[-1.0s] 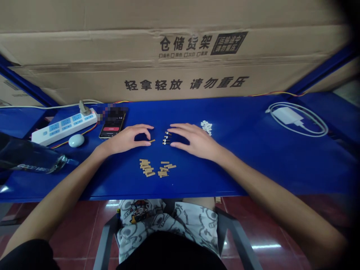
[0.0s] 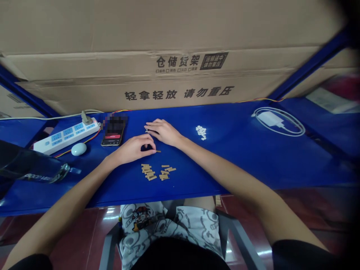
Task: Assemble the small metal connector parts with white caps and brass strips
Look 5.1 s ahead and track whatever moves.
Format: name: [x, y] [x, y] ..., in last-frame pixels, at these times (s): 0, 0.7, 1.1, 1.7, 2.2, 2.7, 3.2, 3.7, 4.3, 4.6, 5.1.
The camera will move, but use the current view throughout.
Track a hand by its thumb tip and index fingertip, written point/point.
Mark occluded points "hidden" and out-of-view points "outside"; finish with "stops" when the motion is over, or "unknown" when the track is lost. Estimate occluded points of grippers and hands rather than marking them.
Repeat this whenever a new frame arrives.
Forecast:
brass strip: [157, 151] [160, 150] [160, 148] [162, 147] [162, 144] [162, 141] [162, 143] [161, 145] [165, 150] stops
left hand: [156, 151]/[155, 151] [158, 149]/[157, 150] [159, 148]/[157, 149] [159, 147]/[157, 146] [158, 144]/[155, 143] [159, 141]/[155, 142] [160, 143]/[156, 143] [160, 147]/[156, 147] [158, 148]/[163, 146] stops
right hand: [148, 131]/[142, 128] [198, 126]/[199, 128] [178, 140]/[177, 143] [167, 146]/[167, 147] [166, 143]/[164, 142] [166, 138]/[164, 137] [163, 143]/[162, 140] [161, 146]/[161, 145] [169, 145]/[164, 142] [170, 145]/[163, 136] [170, 146]/[163, 136]

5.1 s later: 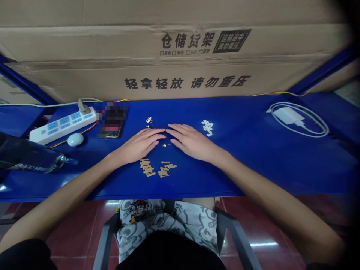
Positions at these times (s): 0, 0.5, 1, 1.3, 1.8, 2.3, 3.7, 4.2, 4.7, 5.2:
brass strip: hidden [144, 159] [144, 159] [144, 159] [144, 159] [152, 148] [163, 137] [164, 138] [163, 139] [166, 140]
left hand: [158, 143]/[166, 138] [158, 142]/[165, 135] [149, 151]/[148, 149] [147, 154]/[146, 152] [149, 151]/[146, 150] [150, 148]/[148, 149] [160, 138]/[158, 137] [161, 139]/[159, 139] [162, 140]/[159, 139] [156, 140]/[164, 138]
right hand: [171, 140]/[164, 130] [170, 138]/[164, 127] [202, 117]/[198, 115] [201, 119]/[201, 121] [203, 120]/[203, 123] [185, 127]/[183, 129] [164, 140]/[167, 137] [165, 140]/[161, 137] [166, 140]/[165, 140] [170, 140]/[167, 141]

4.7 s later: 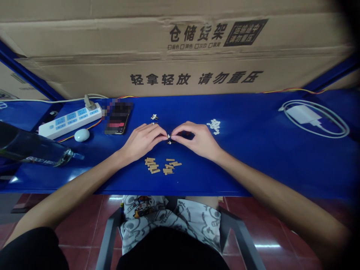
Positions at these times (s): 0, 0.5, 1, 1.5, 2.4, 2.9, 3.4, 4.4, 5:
left hand: [168, 138]/[165, 137] [162, 138]/[169, 136] [162, 139]/[170, 132] [162, 139]/[170, 132] [152, 126]/[154, 125] [152, 126]/[158, 123] [151, 126]/[157, 121] [159, 134]/[166, 129] [155, 159]/[154, 154]
right hand: [173, 138]/[171, 138] [175, 138]/[172, 139] [179, 133]/[172, 128] [179, 135]/[173, 125] [179, 136]/[172, 125] [179, 136]/[173, 125] [179, 136]/[172, 125] [184, 131]/[178, 123] [215, 121]/[214, 124]

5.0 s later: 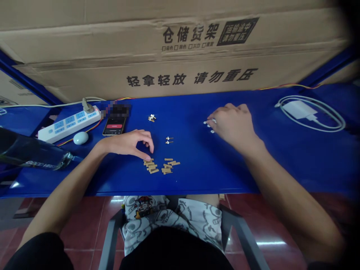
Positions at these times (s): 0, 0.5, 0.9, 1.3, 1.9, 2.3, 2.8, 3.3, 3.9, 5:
brass strip: [150, 160] [155, 149] [163, 141] [165, 138] [167, 137] stops
left hand: [153, 159]/[152, 155] [155, 153]/[153, 151] [161, 142]/[160, 142] [163, 144]/[162, 141] [163, 139]/[164, 137] stops
right hand: [211, 119]/[211, 123] [205, 120]/[204, 122] [191, 126]/[189, 127] [172, 143]/[168, 139] [172, 140]/[167, 138] [171, 140]/[168, 138] [172, 138]/[168, 136] [171, 139]/[169, 139] [171, 138]/[168, 136] [169, 139]/[170, 135]

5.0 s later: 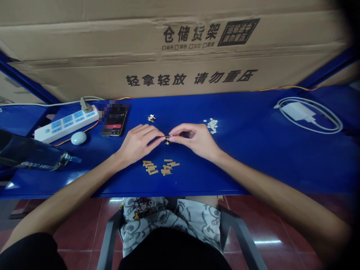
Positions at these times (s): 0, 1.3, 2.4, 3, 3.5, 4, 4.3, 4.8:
left hand: [165, 138]/[162, 137] [163, 140]/[164, 139] [158, 137]/[165, 131] stops
right hand: [169, 140]/[170, 136] [168, 140]/[166, 138] [171, 135]/[169, 136] [176, 133]/[170, 123] stops

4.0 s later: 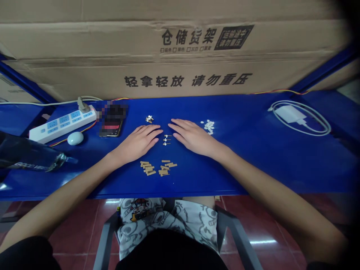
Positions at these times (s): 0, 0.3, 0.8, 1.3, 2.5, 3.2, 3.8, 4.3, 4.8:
brass strip: hidden hidden hidden hidden hidden [151, 142] [162, 134] [163, 135] [165, 137]
left hand: [158, 139]/[164, 131] [158, 139]/[164, 131] [158, 139]/[164, 131] [151, 160]/[162, 138] [152, 149]/[157, 140] [150, 143]/[149, 144] [159, 133]/[158, 135] [161, 135]/[161, 138] [163, 137]/[163, 140]
right hand: [174, 135]/[168, 124] [174, 135]/[167, 124] [174, 135]/[168, 124] [196, 120]/[194, 117] [207, 121]/[207, 124] [206, 119]/[204, 123] [171, 135]/[169, 134] [170, 137]/[167, 136] [170, 139]/[166, 136]

